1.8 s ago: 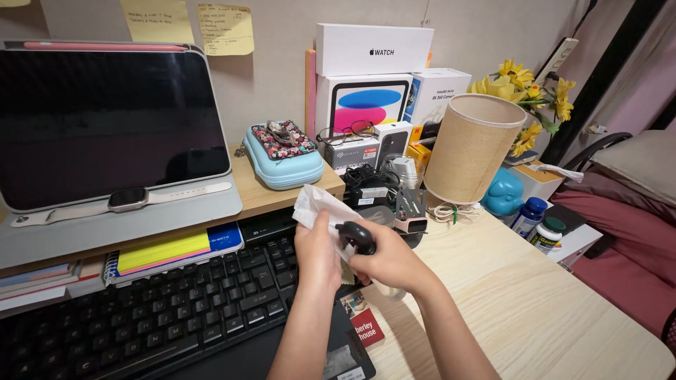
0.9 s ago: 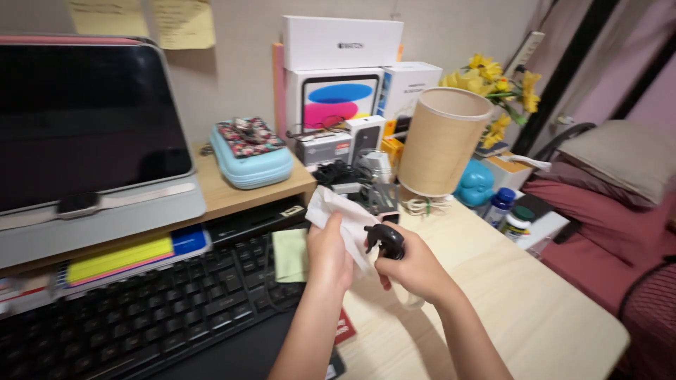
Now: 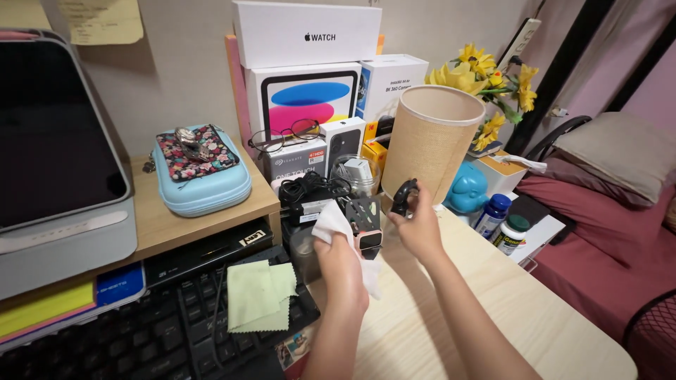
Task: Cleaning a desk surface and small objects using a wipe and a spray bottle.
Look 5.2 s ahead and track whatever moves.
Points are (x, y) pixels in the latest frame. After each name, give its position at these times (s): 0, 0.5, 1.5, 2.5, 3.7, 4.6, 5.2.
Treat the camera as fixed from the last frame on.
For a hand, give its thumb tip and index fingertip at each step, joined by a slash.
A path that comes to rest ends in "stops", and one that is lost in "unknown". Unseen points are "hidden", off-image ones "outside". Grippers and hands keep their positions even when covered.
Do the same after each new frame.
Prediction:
white wipe: (342, 230) (342, 229) (391, 301) (397, 335) (479, 335) (483, 298) (568, 379)
left hand: (336, 222)/(333, 215) (343, 226)/(344, 217) (346, 254)/(347, 250) (311, 267)/(320, 249) (402, 295)/(391, 273) (384, 299)/(374, 278) (412, 307)/(404, 281)
right hand: (389, 216)/(415, 180) (386, 214)/(425, 185) (389, 316)/(411, 315) (346, 350)/(342, 301) (419, 330)/(422, 288) (424, 286)/(437, 255) (493, 352)/(501, 314)

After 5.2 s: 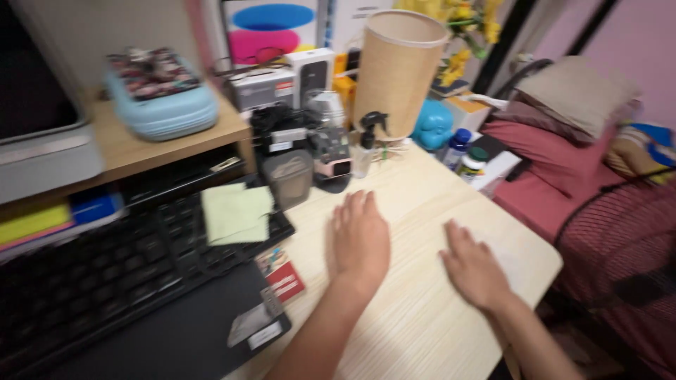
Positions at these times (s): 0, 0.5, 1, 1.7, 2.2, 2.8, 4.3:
white wipe: (501, 264) (408, 256) outside outside outside outside outside
left hand: (376, 212)/(370, 193) (240, 265)/(239, 236) (79, 357)/(70, 327) outside outside outside outside
right hand: (444, 251)/(453, 222) (352, 263)/(352, 225) outside outside outside outside outside

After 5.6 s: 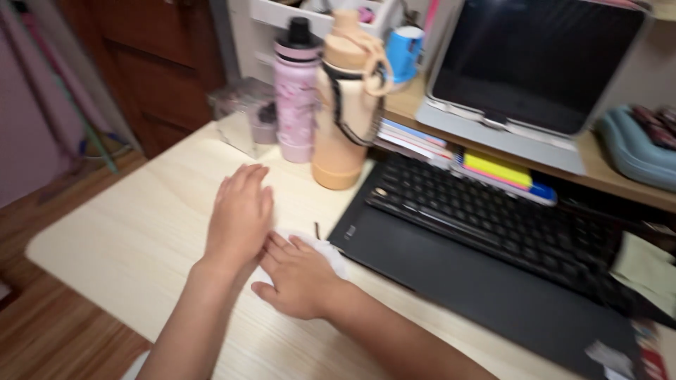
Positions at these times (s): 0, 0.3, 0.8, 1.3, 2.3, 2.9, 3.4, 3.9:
white wipe: (317, 251) (288, 216) (257, 211) (257, 192) (238, 153) (287, 174) (205, 183) (218, 147)
left hand: (269, 189)/(264, 169) (192, 184)/(188, 169) (159, 192)/(157, 185) (129, 198)/(124, 198) (123, 195)/(118, 187) (192, 169)/(180, 157) (125, 173)/(125, 171) (111, 178)/(110, 177)
right hand: (256, 288)/(260, 246) (228, 240)/(236, 200) (202, 247)/(204, 205) (200, 211)/(208, 178) (186, 163)/(196, 137) (236, 187)/(248, 161) (157, 222)/(154, 188) (162, 158)/(178, 134)

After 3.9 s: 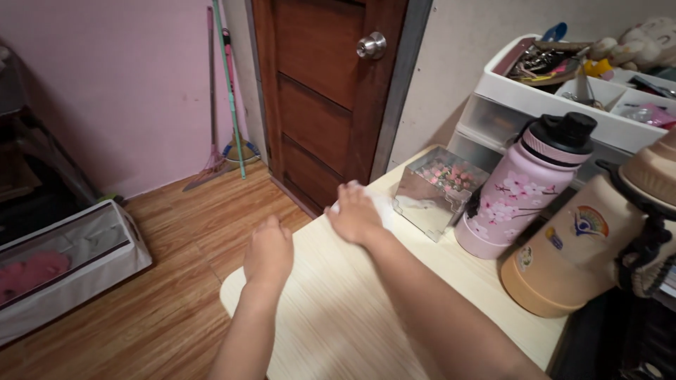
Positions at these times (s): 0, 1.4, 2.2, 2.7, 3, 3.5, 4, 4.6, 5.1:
white wipe: (378, 207) (372, 226) (301, 246) (285, 267) (319, 347) (322, 346) (346, 350) (456, 324) (485, 320)
left hand: (282, 225)/(278, 221) (271, 232)/(262, 223) (204, 270)/(203, 263) (186, 277)/(192, 270) (174, 286)/(186, 276) (188, 291)/(196, 283) (243, 269)/(242, 267) (377, 232)/(361, 225) (383, 239)/(376, 223)
right hand: (324, 209)/(340, 184) (311, 242)/(325, 208) (243, 275)/(249, 248) (222, 298)/(214, 279) outside/(246, 371) outside/(259, 330) outside/(283, 350) (388, 342)/(400, 284) (413, 335)/(425, 277)

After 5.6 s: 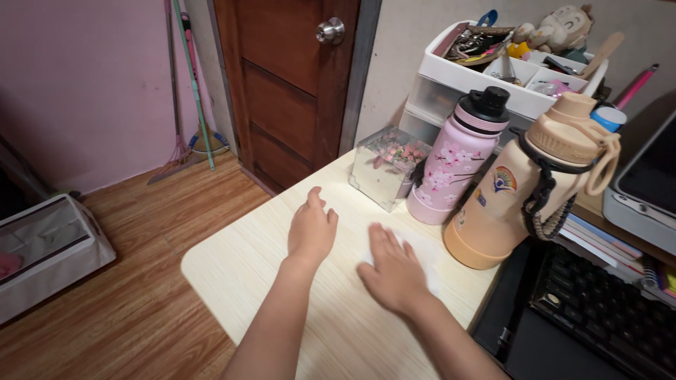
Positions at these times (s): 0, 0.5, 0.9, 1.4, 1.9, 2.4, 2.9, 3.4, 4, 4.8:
white wipe: (418, 254) (406, 247) (402, 251) (398, 258) (402, 263) (411, 258) (410, 244) (406, 240) (396, 252) (394, 239)
right hand: (364, 267)/(376, 226) (355, 261)/(370, 220) (349, 266)/(367, 224) (343, 275)/(354, 229) (348, 284)/(355, 238) (352, 284)/(361, 236) (355, 265)/(364, 222) (351, 250)/(365, 214) (338, 269)/(348, 228) (341, 254)/(354, 217)

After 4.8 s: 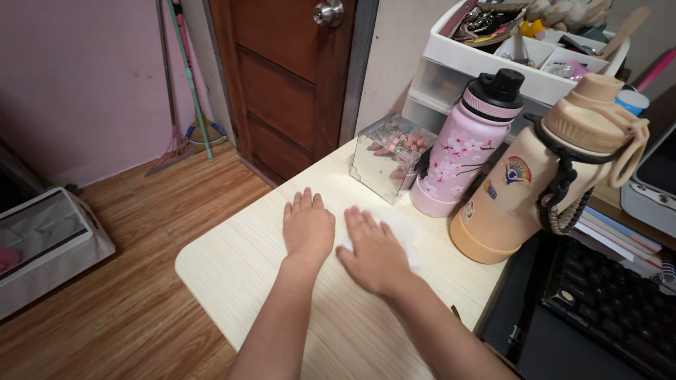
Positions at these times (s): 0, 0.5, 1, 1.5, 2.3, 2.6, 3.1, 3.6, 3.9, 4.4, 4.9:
white wipe: (398, 231) (406, 238) (406, 255) (354, 186) (396, 224) (352, 184) (398, 223) (365, 196) (357, 184) (406, 229) (358, 182)
left hand: (324, 211)/(316, 194) (326, 210)/(316, 194) (327, 208)/(318, 193) (309, 192)/(299, 177) (307, 190)/(296, 176) (309, 187)/(297, 174) stops
right hand: (343, 247)/(356, 209) (349, 252)/(362, 214) (346, 274)/(356, 229) (307, 193)/(312, 166) (341, 239)/(348, 207) (305, 192)/(308, 166) (340, 237)/(349, 202) (316, 204)/(322, 176) (310, 192)/(315, 165) (347, 241)/(357, 208) (304, 183)/(316, 160)

